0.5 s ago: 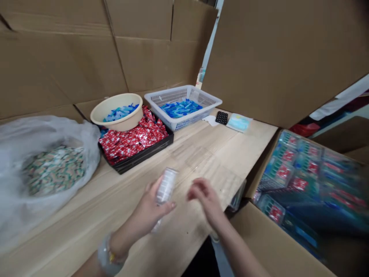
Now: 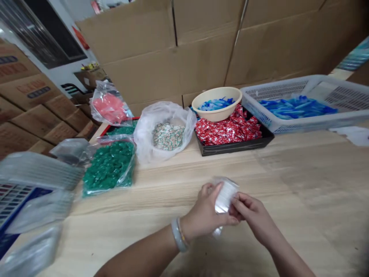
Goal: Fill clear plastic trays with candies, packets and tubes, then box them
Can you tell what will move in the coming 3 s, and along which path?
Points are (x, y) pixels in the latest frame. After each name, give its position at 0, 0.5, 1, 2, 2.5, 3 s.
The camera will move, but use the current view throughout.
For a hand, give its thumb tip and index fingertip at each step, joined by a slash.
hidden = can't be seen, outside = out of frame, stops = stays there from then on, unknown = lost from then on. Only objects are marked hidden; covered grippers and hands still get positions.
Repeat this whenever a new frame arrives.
stack of clear plastic trays: (224, 202) (216, 191) (224, 179) (221, 185) (217, 210) hidden
clear plastic tray: outside outside outside (365, 232) stops
clear plastic tray: hidden (246, 170) (271, 171) (257, 165) (259, 173) (259, 173)
left hand: (243, 223)/(227, 183) (220, 184)/(211, 171) (228, 172)/(220, 163) (235, 185)/(220, 168) (232, 220)/(219, 190) unknown
right hand: (231, 198)/(236, 206) (270, 184)/(266, 186) (328, 225)/(350, 222) (269, 161)/(267, 162) (232, 204)/(232, 206) (312, 225)/(313, 231)

